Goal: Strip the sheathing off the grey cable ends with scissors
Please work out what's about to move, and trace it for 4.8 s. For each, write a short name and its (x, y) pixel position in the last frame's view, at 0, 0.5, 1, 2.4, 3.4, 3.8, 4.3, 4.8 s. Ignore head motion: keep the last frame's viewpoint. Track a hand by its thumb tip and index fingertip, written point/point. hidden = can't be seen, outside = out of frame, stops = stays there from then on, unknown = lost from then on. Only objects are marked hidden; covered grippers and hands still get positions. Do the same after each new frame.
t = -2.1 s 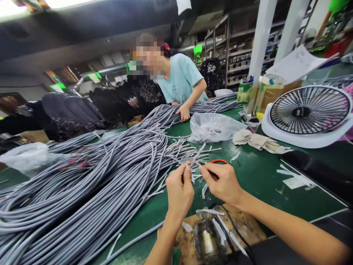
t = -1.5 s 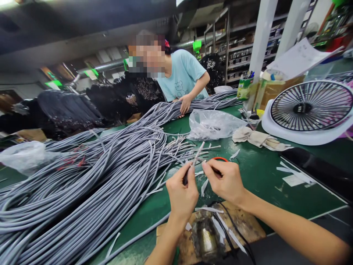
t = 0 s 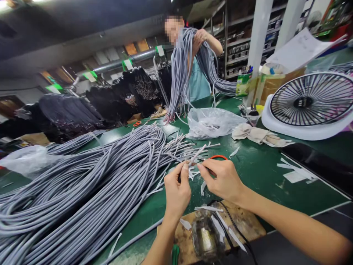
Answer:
grey cable with stripped end: (188, 165) (183, 162) (188, 166) (188, 169) (188, 163) (191, 165) (195, 166) (192, 165)
thin dark metal pick tool: (211, 173) (211, 196) (210, 173) hidden (220, 150) (210, 163) stops
left hand: (188, 165)/(193, 163) (186, 160)/(191, 164) (188, 164)/(188, 177) (188, 162)/(187, 175) (191, 165)/(194, 172) (192, 166)/(195, 174) (192, 168)/(197, 177) (191, 165)/(193, 178)
right hand: (199, 167)/(202, 174) (195, 190)/(197, 198) (199, 169)/(202, 178) (196, 181)/(192, 182) (203, 155)/(204, 158) (194, 165)/(197, 162) unknown

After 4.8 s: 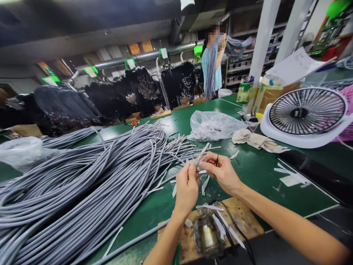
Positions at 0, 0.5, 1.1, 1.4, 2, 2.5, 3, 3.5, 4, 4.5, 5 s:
grey cable with stripped end: (197, 163) (193, 161) (189, 159) (192, 160) (181, 164) (193, 164) (196, 165) (197, 166) (199, 165) (195, 165) (209, 163)
thin dark metal pick tool: (217, 160) (211, 162) hidden hidden hidden (213, 171) (215, 169) (218, 166) (221, 163) (225, 159) (225, 158)
left hand: (196, 163)/(197, 176) (191, 160)/(192, 173) (190, 160)/(194, 161) (194, 162)/(196, 161) (187, 160)/(187, 159) (193, 166)/(195, 160) (196, 168)/(198, 161) (197, 169)/(200, 162) (200, 169)/(202, 163) (197, 168)/(197, 159) (201, 175)/(212, 181)
right hand: (199, 163)/(201, 164) (195, 167)/(198, 159) (200, 159)/(201, 167) (199, 163)/(202, 174) (197, 189)/(193, 191) (203, 164)/(200, 165) (203, 163)/(203, 172) (204, 162)/(208, 173) (219, 148)/(219, 159) (211, 156)/(205, 157) (219, 149)/(212, 142)

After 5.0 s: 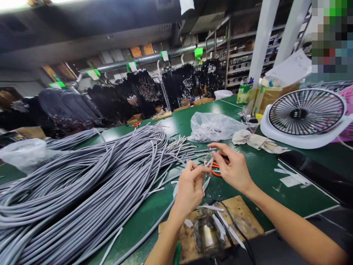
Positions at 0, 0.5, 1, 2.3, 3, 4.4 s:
grey cable with stripped end: (208, 163) (202, 167) (200, 164) (196, 162) (192, 161) (199, 165)
thin dark metal pick tool: (224, 158) (215, 160) (217, 159) hidden (216, 164) (211, 162)
left hand: (201, 175)/(211, 181) (202, 169)/(190, 173) (202, 163)/(203, 163) (197, 164)/(197, 161) (193, 161)/(194, 162) (197, 165)/(204, 161)
right hand: (218, 149)/(212, 143) (202, 166)/(197, 161) (201, 161)/(207, 164) (201, 161)/(201, 170) (206, 160)/(204, 162) (197, 170)/(196, 167)

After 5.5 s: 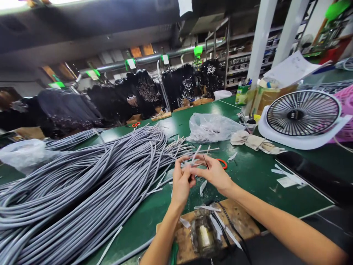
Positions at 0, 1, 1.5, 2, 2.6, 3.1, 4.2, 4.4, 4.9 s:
grey cable with stripped end: (191, 164) (190, 165) (194, 168) (190, 171) (191, 175) (194, 168) (199, 177) (195, 164) (193, 164)
thin dark metal pick tool: (206, 162) (244, 146) (212, 172) (220, 204) (210, 174) (215, 164) (226, 155) (227, 156) (212, 165)
left hand: (191, 163)/(189, 159) (197, 167)/(196, 165) (193, 171)/(197, 168) (195, 169)/(196, 165) (187, 163)/(188, 178) (195, 166)/(198, 172) (179, 161)/(178, 157) (199, 168)/(199, 164) (193, 165)/(195, 161)
right hand: (191, 167)/(193, 158) (221, 144)/(221, 149) (197, 166)/(196, 173) (197, 191)/(189, 192) (196, 170)/(195, 174) (201, 160)/(197, 160) (213, 146)/(209, 156) (212, 148)/(208, 151) (199, 164)/(197, 163)

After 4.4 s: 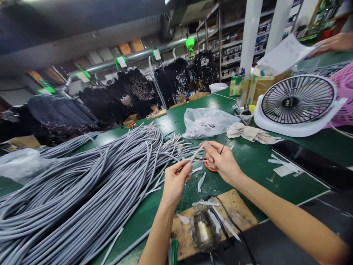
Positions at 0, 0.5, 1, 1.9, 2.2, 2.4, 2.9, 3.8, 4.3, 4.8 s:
grey cable with stripped end: (190, 161) (188, 161) (192, 173) (186, 174) (191, 168) (188, 164) (189, 163) (194, 163) (194, 165) (186, 163)
thin dark metal pick tool: (222, 150) (208, 161) hidden hidden hidden (211, 164) (212, 162) (215, 160) (212, 163) (209, 166)
left hand: (194, 165)/(194, 160) (188, 162)/(190, 159) (190, 163)/(194, 166) (179, 162)/(182, 169) (188, 166)/(192, 165) (189, 168)/(191, 159) (187, 166)/(188, 160) (193, 169)/(194, 163) (195, 167)/(194, 162) (190, 164)/(187, 158)
right hand: (205, 144)/(203, 147) (193, 161)/(192, 160) (205, 153)/(195, 155) (191, 175)/(192, 168) (192, 166)/(195, 171) (198, 161)/(200, 160) (199, 158)/(204, 159) (198, 159)/(201, 166) (214, 147)/(215, 155) (199, 161)/(199, 165)

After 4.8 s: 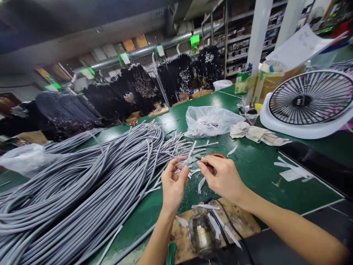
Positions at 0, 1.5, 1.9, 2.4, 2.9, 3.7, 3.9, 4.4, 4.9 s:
grey cable with stripped end: (186, 164) hidden hidden hidden (182, 165) (191, 165) (192, 165) (189, 170) (191, 182)
thin dark metal pick tool: (210, 168) hidden hidden hidden hidden (216, 151) (220, 159) (216, 170) (213, 169)

